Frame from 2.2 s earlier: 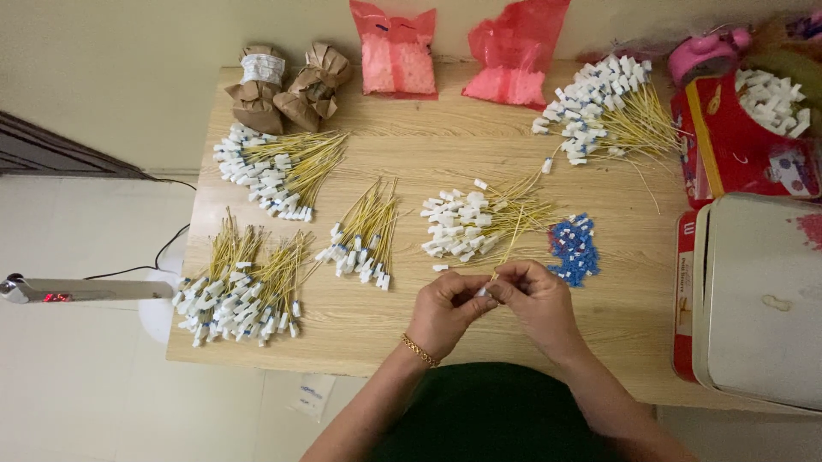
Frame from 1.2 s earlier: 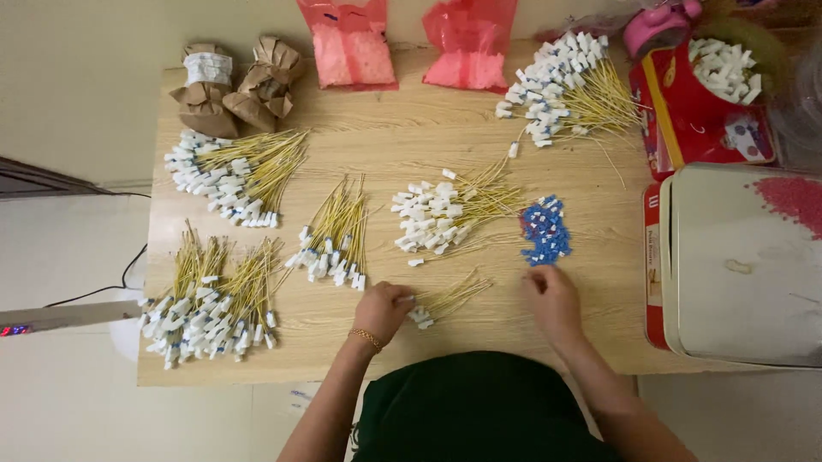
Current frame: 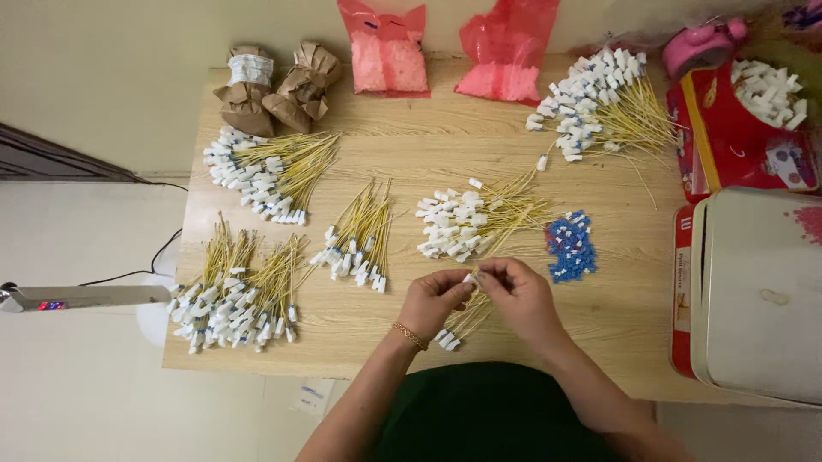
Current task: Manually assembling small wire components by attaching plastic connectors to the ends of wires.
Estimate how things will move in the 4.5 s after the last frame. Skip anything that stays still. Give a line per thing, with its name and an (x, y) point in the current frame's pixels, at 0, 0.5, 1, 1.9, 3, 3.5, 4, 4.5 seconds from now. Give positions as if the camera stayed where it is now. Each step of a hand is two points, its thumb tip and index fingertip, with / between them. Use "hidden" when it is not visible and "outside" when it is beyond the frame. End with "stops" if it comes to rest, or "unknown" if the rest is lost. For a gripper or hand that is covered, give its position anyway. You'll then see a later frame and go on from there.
yellow wire with white connector: hidden hidden hidden hidden (478, 259) (468, 268) (485, 252) (495, 261)
left hand: (470, 287)/(468, 275) (478, 289)/(474, 278) (484, 293)/(479, 277) (464, 285)/(465, 280) (438, 262)/(440, 264) (433, 277)/(431, 276) (473, 304)/(469, 286) (470, 300)/(473, 287)
right hand: (481, 280)/(479, 269) (489, 279)/(488, 271) (485, 278)/(486, 275) (484, 287)/(478, 278) (553, 267)/(557, 267) (502, 281)/(502, 271) (471, 291)/(470, 285) (476, 305)/(467, 287)

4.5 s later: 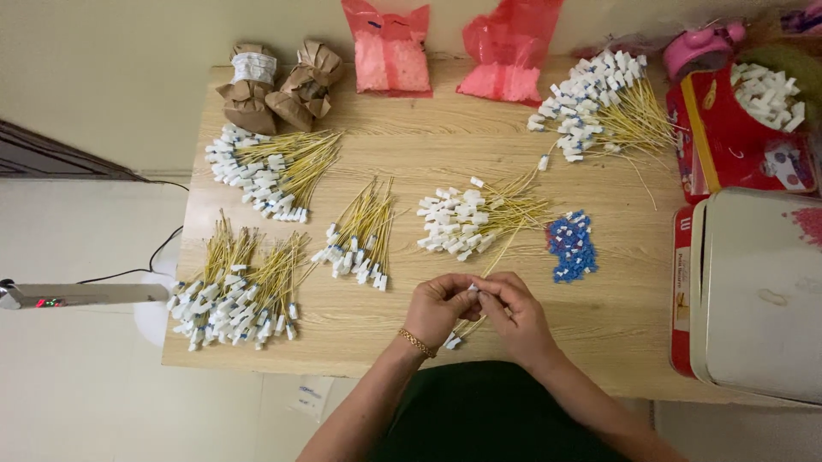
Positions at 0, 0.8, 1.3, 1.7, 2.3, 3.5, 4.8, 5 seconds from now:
small bunch of yellow wires with connectors: (467, 329) (475, 297) (470, 293) (374, 229) hidden hidden hidden hidden
yellow wire with white connector: hidden hidden hidden hidden hidden (487, 244) (511, 261) (510, 251)
left hand: (474, 295)/(477, 282) (480, 330)/(447, 268) (461, 299)/(457, 298) (380, 260)/(384, 241) (476, 208)/(480, 186) (466, 277)/(467, 274) (485, 287)/(491, 277) (483, 284)/(489, 275)
right hand: (481, 299)/(472, 281) (515, 302)/(510, 282) (516, 311)/(514, 294) (516, 310)/(514, 294) (593, 274)/(594, 264) (562, 289)/(564, 275) (515, 283)/(514, 270) (510, 276)/(504, 265)

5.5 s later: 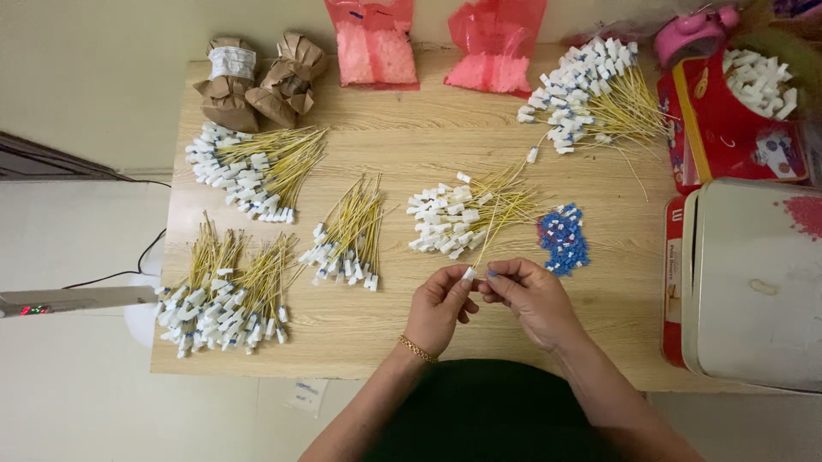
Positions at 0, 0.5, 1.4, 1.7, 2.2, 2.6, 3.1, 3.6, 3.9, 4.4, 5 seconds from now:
yellow wire with white connector: (485, 241) (494, 244) (498, 251) (495, 266) (479, 290) stops
yellow wire with white connector: hidden hidden hidden hidden hidden hidden (492, 232) (502, 248) (506, 246) (512, 246) (518, 251)
small blue plastic clip: hidden hidden (549, 282) (549, 282) (549, 282) (546, 276) (531, 276) (511, 275) (496, 275) stops
left hand: (464, 282)/(469, 271) (473, 285)/(476, 274) (481, 288)/(486, 274) (473, 292)/(481, 284) (467, 257)/(463, 247) (468, 219)/(467, 219) (468, 245)/(466, 234) (466, 275)/(476, 268) (466, 277)/(477, 270) (472, 281)/(482, 273) (478, 283)/(486, 275)
right hand: (493, 279)/(491, 268) (490, 277)/(488, 263) (483, 284)/(482, 274) (483, 298)/(475, 285) (550, 295)/(564, 289) (539, 287)/(548, 284) (539, 283)/(544, 276) (499, 272)/(491, 264) (501, 280)/(492, 264) (492, 279)/(491, 265) (488, 279)/(489, 268)

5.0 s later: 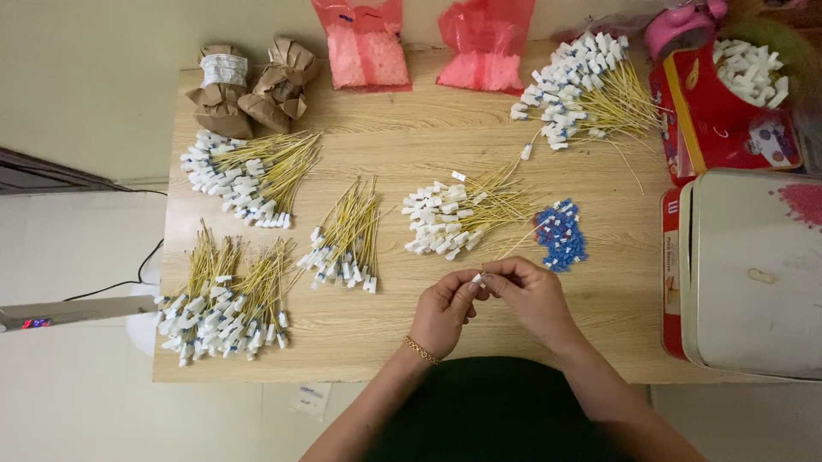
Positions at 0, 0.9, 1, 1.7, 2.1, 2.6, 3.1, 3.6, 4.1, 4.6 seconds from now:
yellow wire with white connector: (511, 250) (482, 269) (464, 275) hidden hidden hidden hidden hidden hidden hidden
yellow wire with white connector: hidden hidden hidden hidden hidden hidden hidden hidden (483, 210) (485, 226)
left hand: (472, 284)/(480, 275) (451, 274)/(451, 271) (445, 291)/(442, 282) (457, 252)/(453, 238) (461, 241)/(457, 226) (458, 235)/(453, 229) (452, 235)/(448, 233) (443, 227)/(442, 229) (463, 233)/(460, 230) (476, 270)/(482, 259)
right hand: (482, 280)/(483, 268) (492, 291)/(485, 269) (527, 284)/(529, 271) (543, 261)/(549, 256) (541, 262)/(544, 256) (527, 265)/(527, 260) (513, 263)/(506, 250) (512, 267)/(507, 257) (509, 259)/(510, 255) (482, 258)/(481, 252)

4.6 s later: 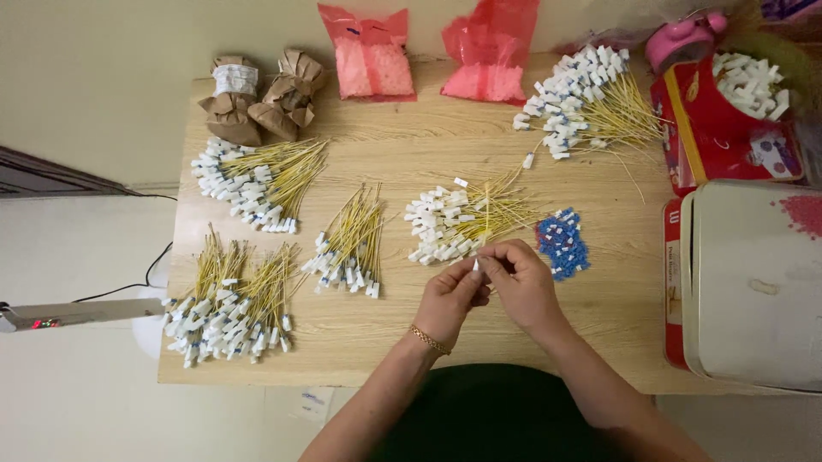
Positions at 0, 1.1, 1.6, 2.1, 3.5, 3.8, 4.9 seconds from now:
yellow wire with white connector: (485, 230) (478, 245) (469, 286) hidden hidden hidden hidden
left hand: (477, 274)/(483, 262) (462, 267)/(471, 261) (445, 302)/(441, 295) (466, 256)/(463, 252) (465, 258)/(466, 253) (482, 277)/(485, 263) (479, 277)/(488, 267)
right hand: (482, 260)/(481, 255) (472, 293)/(465, 259) (543, 278)/(554, 278) (555, 280)/(562, 283) (492, 269)/(495, 258) (487, 268)/(483, 264) (489, 277)/(483, 263)

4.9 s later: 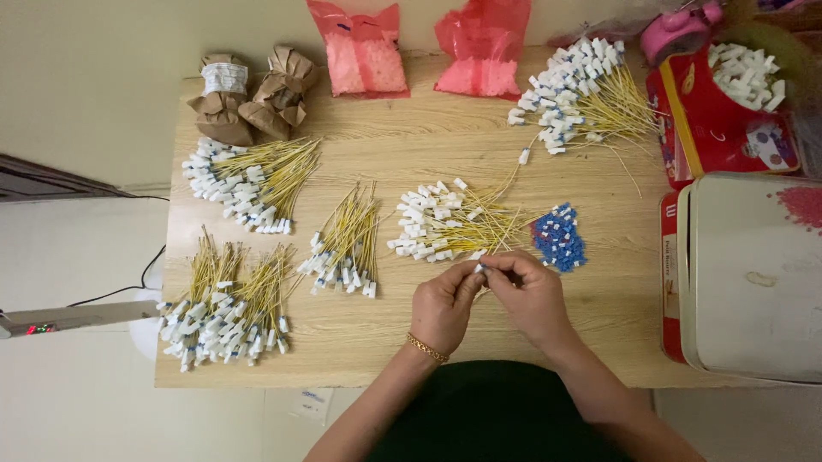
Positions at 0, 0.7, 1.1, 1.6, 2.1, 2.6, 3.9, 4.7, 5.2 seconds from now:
yellow wire with white connector: (501, 240) (474, 276) (465, 283) hidden hidden hidden hidden hidden hidden
yellow wire with white connector: hidden hidden hidden hidden hidden (459, 204) (496, 242) (486, 231) (492, 220)
left hand: (477, 278)/(485, 267) (453, 288)/(455, 283) (443, 288)/(441, 280) (444, 259)/(444, 257) (436, 211)/(437, 200) (428, 209)/(424, 201) (464, 274)/(469, 258) (466, 275)/(467, 259) (474, 262)/(473, 249)
right hand: (487, 277)/(481, 263) (471, 308)/(458, 282) (556, 288)/(560, 280) (546, 276)/(551, 275) (565, 401)/(566, 395) (559, 322)/(560, 313) (564, 268)/(570, 263) (577, 266)/(579, 258) (517, 262)/(519, 253)

